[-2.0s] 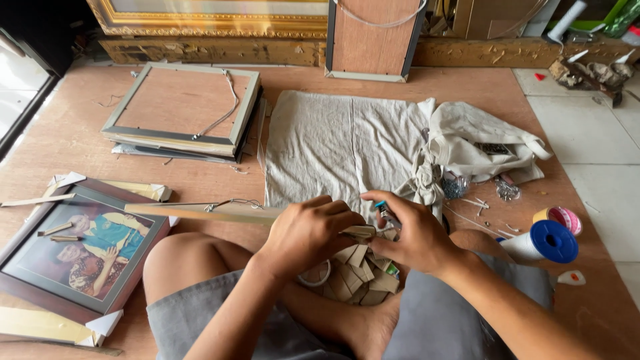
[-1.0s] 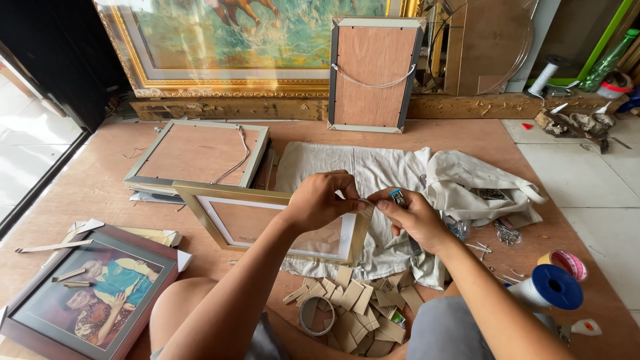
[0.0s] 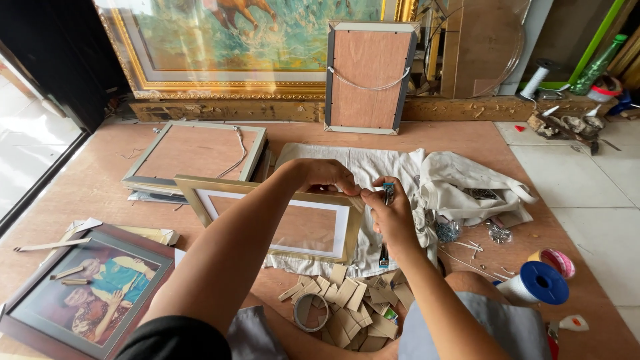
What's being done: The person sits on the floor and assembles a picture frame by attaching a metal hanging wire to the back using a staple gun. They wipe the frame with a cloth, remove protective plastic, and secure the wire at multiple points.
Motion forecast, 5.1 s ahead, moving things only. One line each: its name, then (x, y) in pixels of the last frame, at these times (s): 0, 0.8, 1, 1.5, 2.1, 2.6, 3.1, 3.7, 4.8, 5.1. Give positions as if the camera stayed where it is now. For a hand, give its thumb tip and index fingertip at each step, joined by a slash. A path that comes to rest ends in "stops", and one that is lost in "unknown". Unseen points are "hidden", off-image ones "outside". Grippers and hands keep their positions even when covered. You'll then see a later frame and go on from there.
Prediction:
gold picture frame with white mat: (272, 218) (267, 224) (268, 224) (269, 224) (259, 235) (255, 249) (248, 269) (246, 271) (263, 232) (269, 221)
blue and metal stapler: (386, 220) (373, 226) (373, 229) (378, 211) (389, 230) (378, 232) (354, 273) (355, 290) (379, 226) (376, 208)
cardboard corner piece: (357, 201) (358, 214) (358, 216) (355, 207) (354, 228) (357, 260) (352, 288) (345, 295) (357, 225) (356, 200)
left hand: (357, 192)/(351, 192) (362, 212)/(340, 216) (359, 214)/(337, 208) (355, 205)/(350, 201) (350, 229)/(347, 220) (349, 263)/(346, 249) (345, 293)/(343, 276) (342, 299)/(335, 275) (311, 218)/(304, 200) (184, 194)/(186, 203)
right hand: (363, 193)/(373, 186) (362, 218)/(360, 198) (363, 221)/(361, 203) (359, 208)/(357, 202) (360, 233)/(365, 217) (374, 231)/(374, 246) (355, 300)/(346, 270) (346, 317)/(338, 275) (351, 232)/(354, 222) (358, 200)/(359, 194)

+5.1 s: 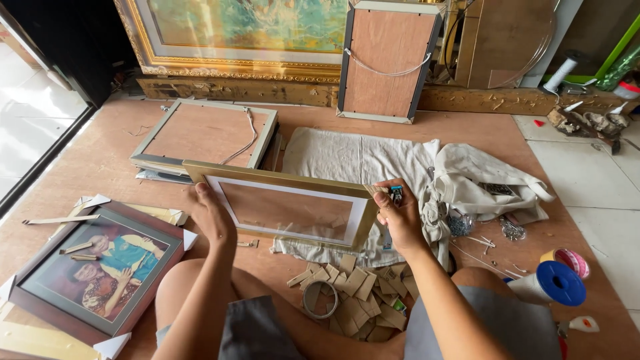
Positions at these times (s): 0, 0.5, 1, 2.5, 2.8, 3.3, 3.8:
gold picture frame with white mat: (284, 208) (323, 166) (318, 174) (326, 179) (335, 177) stops
blue and metal stapler: (395, 200) (444, 212) (384, 224) (432, 196) (416, 201) (411, 198) (427, 183)
cardboard corner piece: (375, 191) (439, 191) hidden hidden hidden hidden hidden
cardboard corner piece: hidden hidden hidden (431, 148) (423, 147) (411, 145) (416, 139)
left hand: (198, 177)/(198, 185) (277, 105)/(264, 122) (384, 140)/(357, 133) (388, 172)/(404, 138) (404, 167)/(407, 135) (406, 151)/(399, 135) (410, 140)/(392, 137)
right hand: (377, 191)/(378, 185) (431, 195)/(442, 185) (368, 225)/(372, 218) (436, 163)/(441, 165) (420, 161)/(424, 164) (411, 159)/(416, 162) (414, 172)/(416, 161)

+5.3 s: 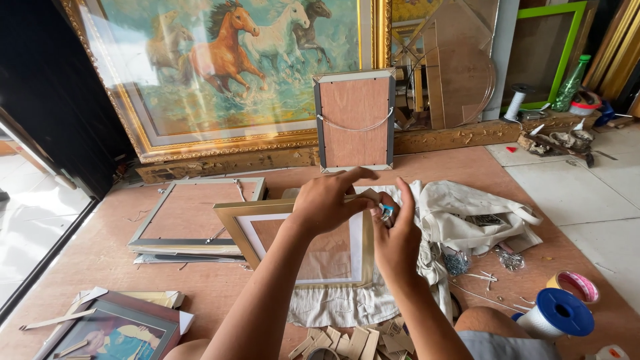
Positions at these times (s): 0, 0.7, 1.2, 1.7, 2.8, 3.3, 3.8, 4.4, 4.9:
gold picture frame with white mat: (298, 240) (295, 245) (287, 264) (285, 317) (282, 332) (269, 304) (283, 271) (296, 259) (303, 247)
blue and metal stapler: (387, 215) (401, 249) (402, 243) (396, 313) (399, 354) (411, 304) (405, 244) (417, 244) (406, 230)
cardboard corner piece: (368, 197) (370, 200) (380, 247) (389, 336) (388, 359) (363, 313) (369, 260) (371, 235) (375, 219)
left hand: (366, 201)/(373, 178) (365, 206)/(362, 202) (377, 257)/(373, 245) (377, 335)/(376, 329) (373, 356)/(375, 348) (370, 319)/(364, 301) (365, 268)/(356, 260) (371, 229)/(367, 223) (375, 216)/(371, 209)
right hand: (377, 211)/(401, 181) (411, 198)/(397, 212) (399, 270)/(387, 235) (394, 346)/(381, 294) outside/(385, 332) (382, 324)/(381, 305) (377, 257)/(381, 258) (379, 228)/(384, 230) (382, 219)/(391, 208)

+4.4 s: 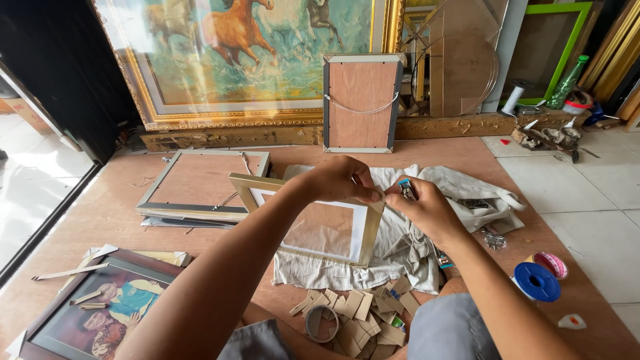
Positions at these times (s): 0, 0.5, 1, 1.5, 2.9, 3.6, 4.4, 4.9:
gold picture frame with white mat: (308, 220) (310, 213) (310, 215) (311, 217) (283, 261) (280, 272) stops
blue and metal stapler: (418, 210) (407, 200) (391, 203) (403, 196) (371, 269) (369, 287) stops
cardboard corner piece: (377, 202) (379, 191) (377, 197) (376, 188) (368, 282) (365, 298) stops
left hand: (377, 197)/(373, 192) (379, 189)/(375, 183) (384, 192)/(372, 193) (369, 187)/(374, 178) (362, 282)/(362, 268) (361, 303)/(363, 269) stops
right hand: (385, 195)/(389, 197) (387, 189)/(395, 181) (379, 200)/(379, 188) (377, 190)/(380, 184) (369, 293)/(360, 259) (371, 303)/(370, 283) (370, 313)/(365, 278) (369, 307)/(365, 281)

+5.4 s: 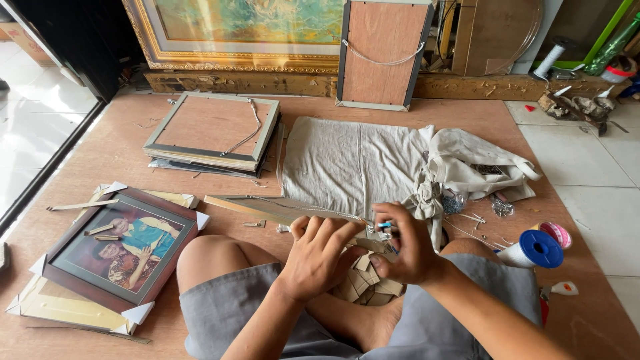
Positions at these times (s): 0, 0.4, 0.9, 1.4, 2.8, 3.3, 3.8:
gold picture frame with white mat: (285, 214) (307, 178) (326, 164) (289, 161) (290, 177) (294, 173) (298, 168)
blue and metal stapler: (386, 229) (411, 190) (417, 166) (380, 197) (401, 184) (395, 185) (388, 187)
cardboard corner piece: (370, 245) (387, 182) (409, 141) hidden hidden hidden hidden
cardboard corner piece: hidden hidden hidden hidden (409, 165) (402, 144) (383, 146)
left hand: (362, 246)/(360, 223) (334, 174)/(324, 156) (255, 134)/(264, 149) (341, 130)/(312, 126) (353, 174)/(355, 153) (376, 153)/(357, 155) (365, 114)/(373, 139)
right hand: (374, 257)/(376, 208) (389, 179)/(386, 177) (426, 135)/(410, 138) (379, 164)/(375, 161) (409, 161)/(406, 154) (399, 160)/(405, 152) (386, 157)/(393, 158)

